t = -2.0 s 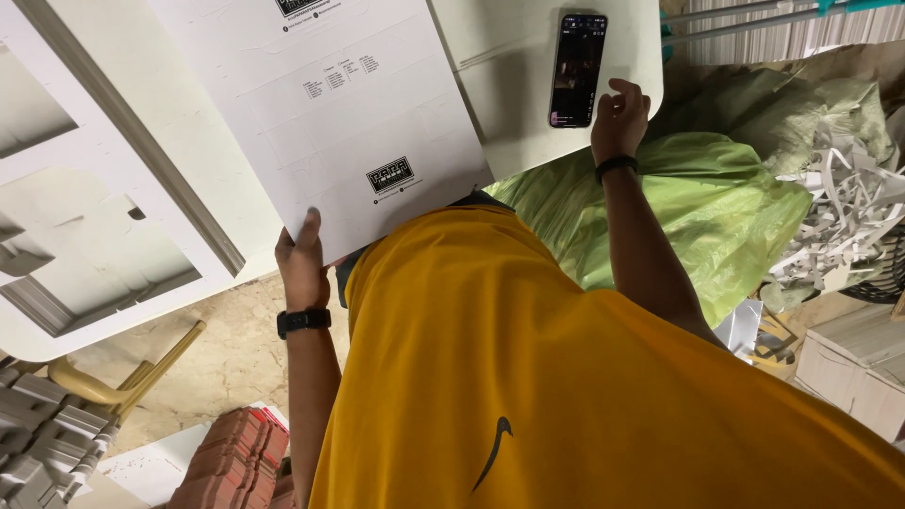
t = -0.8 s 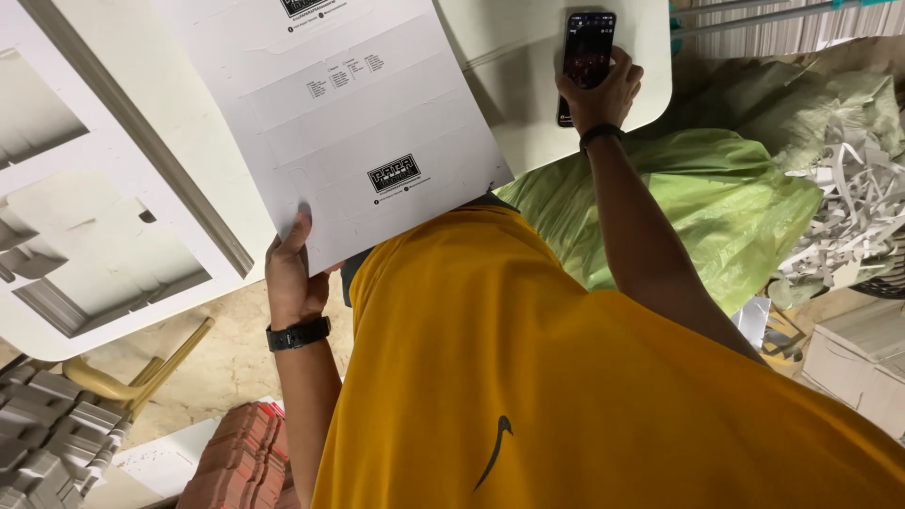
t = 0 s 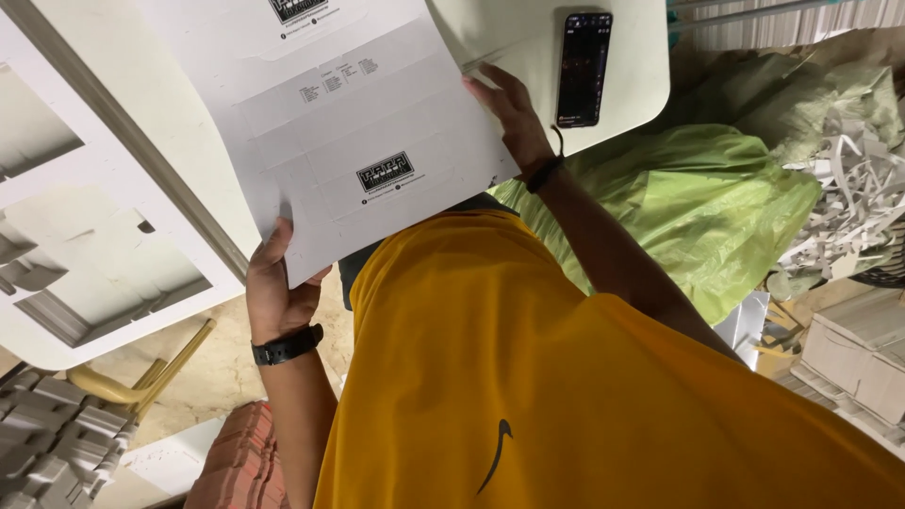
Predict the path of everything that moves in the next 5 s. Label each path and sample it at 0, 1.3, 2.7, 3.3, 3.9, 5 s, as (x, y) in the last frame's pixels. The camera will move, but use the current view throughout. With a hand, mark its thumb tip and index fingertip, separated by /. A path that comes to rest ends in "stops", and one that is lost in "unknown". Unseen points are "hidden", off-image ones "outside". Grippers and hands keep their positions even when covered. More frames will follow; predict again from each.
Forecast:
white printed die-cut cardboard sheets: (337, 82) outside (331, 87) (342, 98) (343, 94) (347, 109)
left hand: (286, 220)/(298, 206) (193, 46)/(187, 96) (273, 227)/(264, 199) (362, 274)/(289, 235) (334, 265)/(291, 235) (304, 169)/(270, 172)
right hand: (475, 123)/(469, 78) outside (464, 125)/(466, 96) (462, 226)/(475, 155) (475, 205)/(475, 151) (303, 188)/(324, 207)

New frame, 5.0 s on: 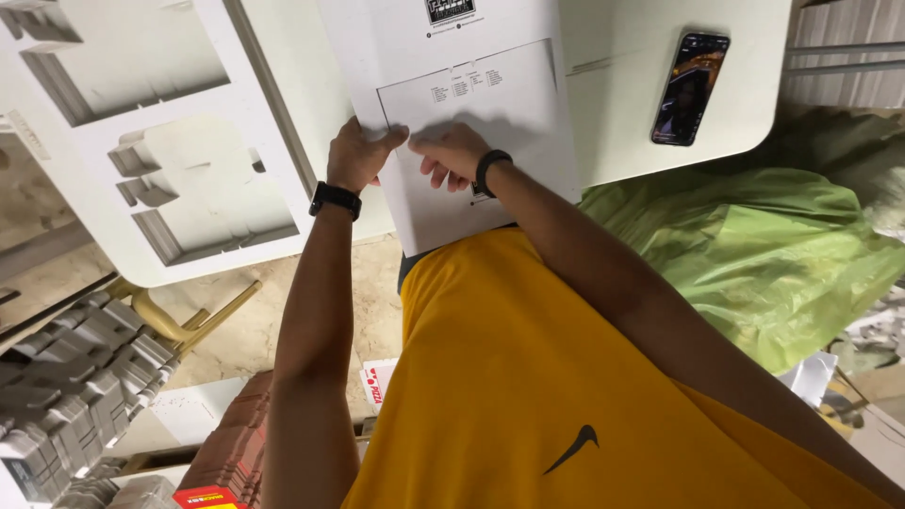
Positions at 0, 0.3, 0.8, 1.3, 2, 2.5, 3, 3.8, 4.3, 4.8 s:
left hand: (416, 130)/(379, 131) (408, 127)/(376, 135) (398, 140)/(379, 140) (409, 140)/(383, 143) (410, 210)/(402, 222) (446, 214)/(445, 225) (462, 201)/(456, 220) (476, 205)/(471, 223) (407, 219)/(409, 238) (391, 211)/(368, 195)
right hand: (411, 147)/(423, 170) (395, 141)/(415, 162) (398, 135)/(409, 145) (412, 144)/(421, 153) (402, 146)/(420, 158) (456, 141)/(472, 149) (471, 208)/(439, 119) (485, 177)/(436, 111) (474, 202)/(435, 118) (478, 176)/(438, 126)

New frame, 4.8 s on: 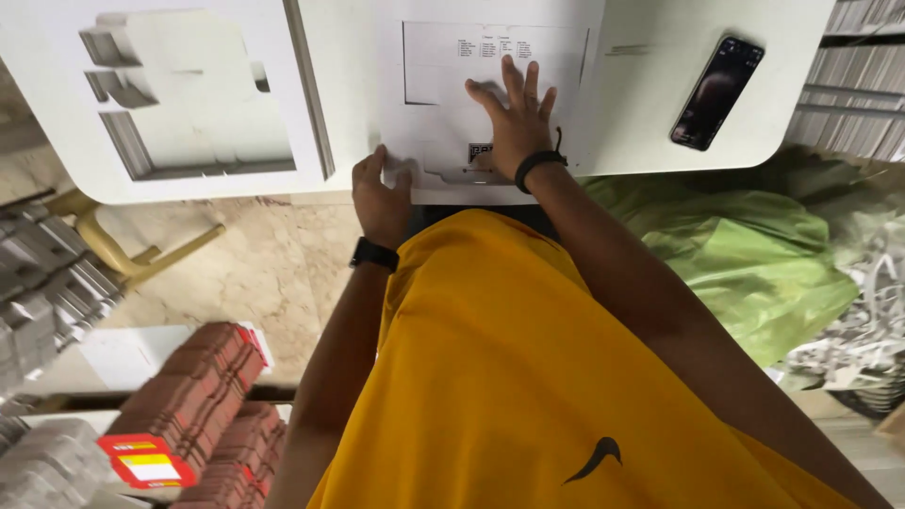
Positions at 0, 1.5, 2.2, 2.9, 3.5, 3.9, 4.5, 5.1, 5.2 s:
left hand: (403, 169)/(379, 148) (406, 114)/(404, 114) (395, 133)/(378, 109) (397, 124)/(383, 117) (408, 113)/(392, 122) (432, 140)/(408, 149) (398, 128)/(376, 110) (408, 131)/(391, 129) (407, 130)/(390, 129)
right hand: (499, 148)/(469, 86) (431, 120)/(433, 137) (419, 131)/(432, 148) (413, 130)/(427, 148) (425, 124)/(433, 140) (435, 130)/(440, 144) (416, 125)/(431, 144) (421, 128)/(433, 144) (423, 129)/(432, 145)

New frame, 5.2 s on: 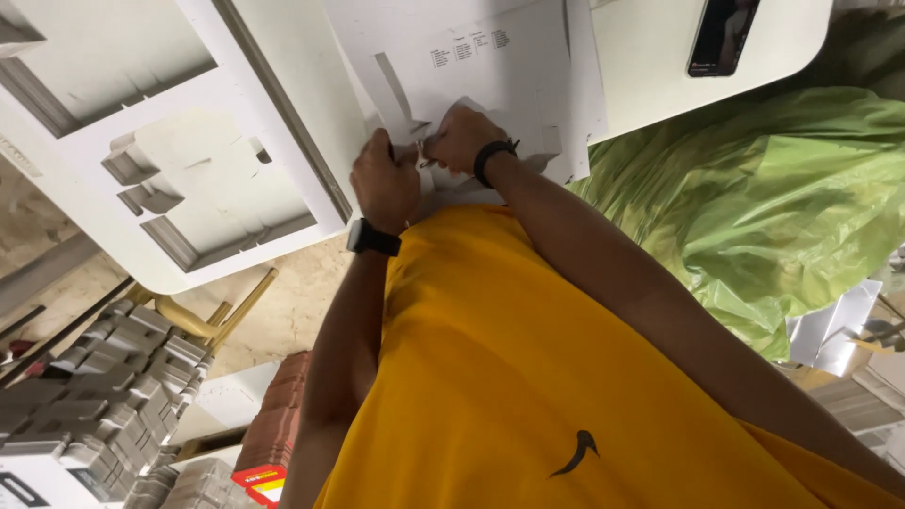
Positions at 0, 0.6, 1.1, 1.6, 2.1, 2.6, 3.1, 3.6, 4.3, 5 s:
left hand: (410, 158)/(394, 162) (420, 159)/(397, 177) (413, 149)/(384, 148) (401, 148)/(366, 130) (408, 154)/(383, 139) (408, 158)/(394, 152) (403, 152)/(382, 146) (400, 143)/(388, 147) (431, 155)/(403, 161) (406, 160)/(371, 139)
right hand: (425, 156)/(438, 169) (428, 145)/(443, 156) (417, 156)/(437, 169) (423, 161)/(437, 171) (426, 155)/(439, 173) (430, 156)/(439, 171) (419, 140)/(437, 162) (427, 136)/(441, 163) (428, 139)/(438, 148) (419, 159)/(439, 178)

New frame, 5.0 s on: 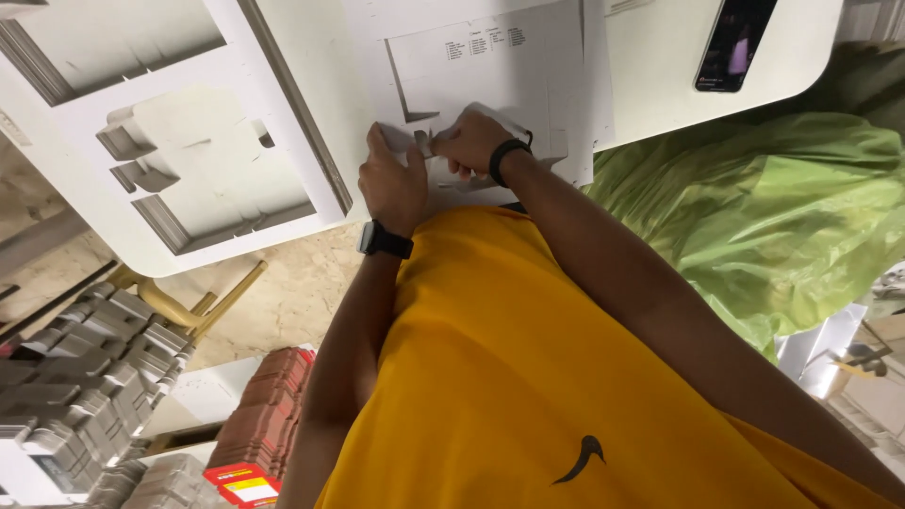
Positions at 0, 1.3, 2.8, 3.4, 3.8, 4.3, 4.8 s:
left hand: (415, 152)/(381, 128) (413, 115)/(380, 114) (423, 139)/(402, 130) (410, 133)/(383, 125) (424, 114)/(391, 106) (424, 112)/(405, 122) (413, 132)/(389, 133)
right hand: (429, 151)/(448, 172) (417, 113)/(433, 134) (443, 151)/(448, 169) (435, 145)/(449, 162) (422, 121)/(437, 139) (425, 112)/(437, 132) (426, 149)/(452, 167)

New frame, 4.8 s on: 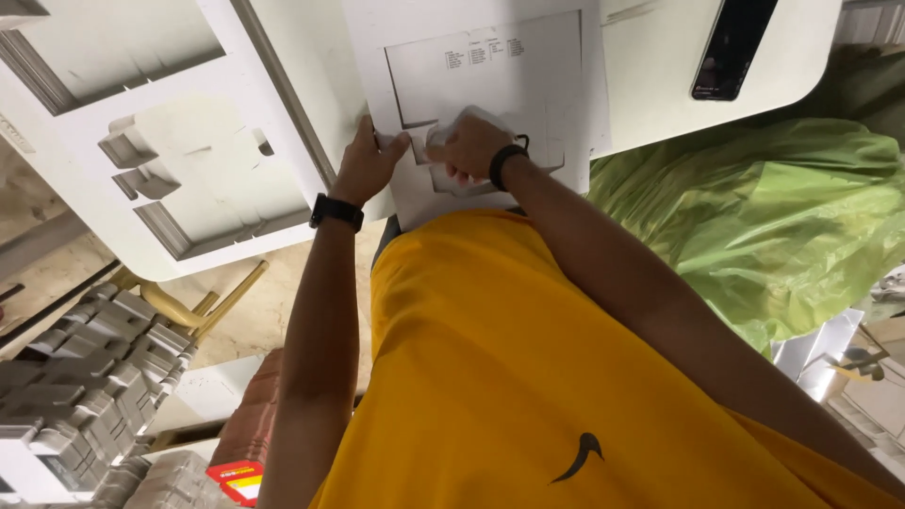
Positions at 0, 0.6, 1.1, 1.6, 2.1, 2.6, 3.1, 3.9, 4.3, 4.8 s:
white printed die-cut cardboard sheets: (482, 51) (481, 58) (487, 60) (483, 54) (485, 56) (482, 62) (484, 57) (486, 66) (485, 56) (477, 70)
left hand: (409, 139)/(386, 139) (413, 142)/(391, 142) (415, 122)/(388, 121) (415, 125)/(391, 122) (412, 120)/(391, 122) (430, 117)/(401, 117) (433, 154)/(394, 157) (445, 153)/(403, 161) (424, 159)/(387, 153) (423, 172)/(387, 163)
right hand: (422, 156)/(447, 175) (428, 151)/(445, 170) (429, 146)/(446, 167) (420, 120)/(431, 142) (432, 150)/(450, 167) (445, 151)/(452, 162) (435, 165)/(453, 177) (457, 174)/(470, 192) (484, 157)/(498, 166) (570, 118)/(571, 124)

